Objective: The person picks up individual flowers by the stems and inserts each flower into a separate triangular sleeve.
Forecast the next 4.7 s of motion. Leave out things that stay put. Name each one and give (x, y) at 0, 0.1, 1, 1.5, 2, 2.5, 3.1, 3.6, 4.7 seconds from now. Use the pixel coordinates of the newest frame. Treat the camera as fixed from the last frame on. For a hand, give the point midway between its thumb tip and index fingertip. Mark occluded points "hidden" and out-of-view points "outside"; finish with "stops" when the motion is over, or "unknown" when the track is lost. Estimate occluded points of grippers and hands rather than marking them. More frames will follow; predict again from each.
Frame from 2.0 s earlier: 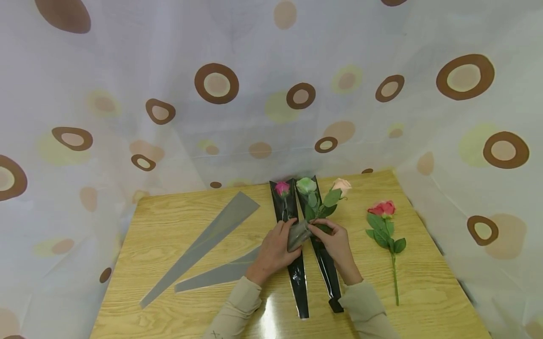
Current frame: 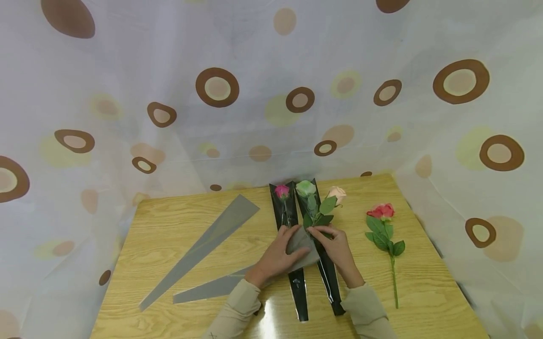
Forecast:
gray triangular sleeve: (243, 280) (243, 280) (277, 274) (278, 274) (279, 273) stops
left hand: (308, 232) (304, 226) (299, 223) (299, 223) (301, 222) (301, 222) (302, 222) (302, 222) (301, 217)
right hand: (314, 226) (314, 226) (315, 225) (318, 221) (325, 218) (326, 218) (319, 222) (317, 225) (326, 221)

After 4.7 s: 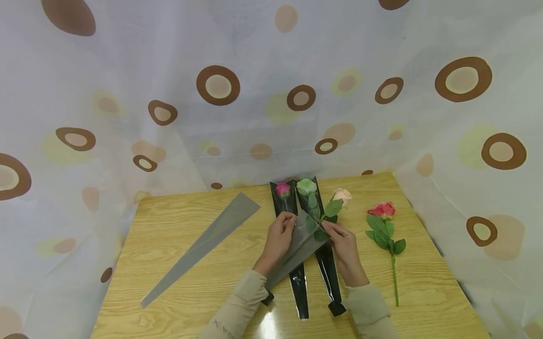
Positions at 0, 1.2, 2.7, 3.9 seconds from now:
gray triangular sleeve: (280, 267) (275, 258) (253, 251) (252, 253)

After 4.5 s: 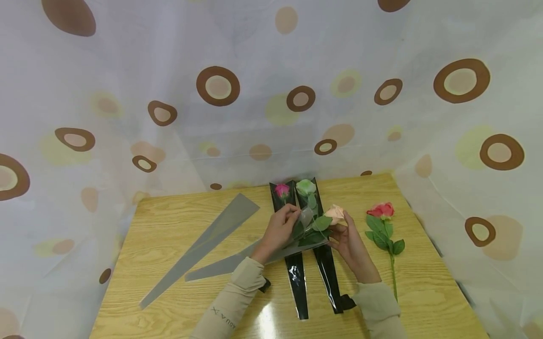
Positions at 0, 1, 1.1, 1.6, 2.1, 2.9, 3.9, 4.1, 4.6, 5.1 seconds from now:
peach rose: (316, 228) (308, 230) (307, 231) (302, 233) (299, 233) (296, 234) (292, 237) stops
gray triangular sleeve: (249, 253) (251, 244) (251, 244) (250, 243) (251, 241) (251, 241) (253, 239) (252, 239) (248, 237) (247, 234)
right hand: (339, 217) (331, 222) (331, 223) (325, 224) (323, 224) (322, 224) (316, 231) (316, 231) (320, 230) (301, 240)

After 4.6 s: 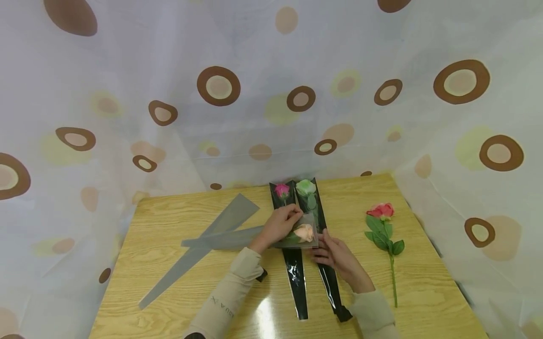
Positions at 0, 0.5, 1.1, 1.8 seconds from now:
peach rose: (291, 236) (291, 235) (294, 235) (300, 217)
gray triangular sleeve: (248, 237) (246, 234) (248, 237) (271, 236)
left hand: (308, 213) (309, 214) (308, 213) (274, 227)
right hand: (320, 230) (301, 240) (298, 228) (313, 214)

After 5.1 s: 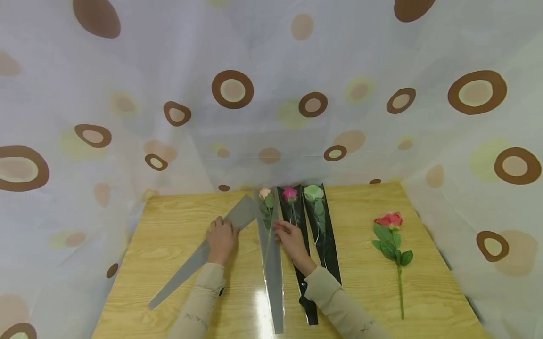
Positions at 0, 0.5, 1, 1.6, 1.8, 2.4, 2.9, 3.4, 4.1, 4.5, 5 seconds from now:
gray triangular sleeve: (207, 249) (204, 251) (202, 257) (209, 259) (211, 259) (225, 253) (222, 254) (219, 258) (221, 259) (218, 262) (220, 264)
left hand: (243, 222) (239, 225) (242, 224) (258, 233) (261, 235) (276, 232) (286, 222) (285, 228) (286, 228) (290, 230) (295, 227)
right hand: (282, 223) (278, 225) (277, 226) (288, 223) (290, 227) (291, 232) (290, 236) (289, 234) (289, 231) (286, 235) (288, 238)

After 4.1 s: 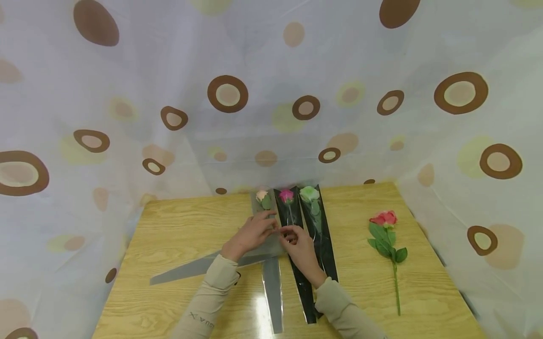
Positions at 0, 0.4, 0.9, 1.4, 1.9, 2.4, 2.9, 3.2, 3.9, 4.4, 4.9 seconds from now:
gray triangular sleeve: (218, 259) (216, 263) (218, 264) (229, 254) (231, 254) (233, 254) (232, 259) stops
left hand: (282, 228) (286, 230) (291, 227) (286, 239) (292, 240) (294, 239) stops
right hand: (285, 231) (282, 235) (285, 238) (290, 234) (292, 235) (292, 236) (296, 236) (299, 235) (306, 235) (308, 238) (310, 238)

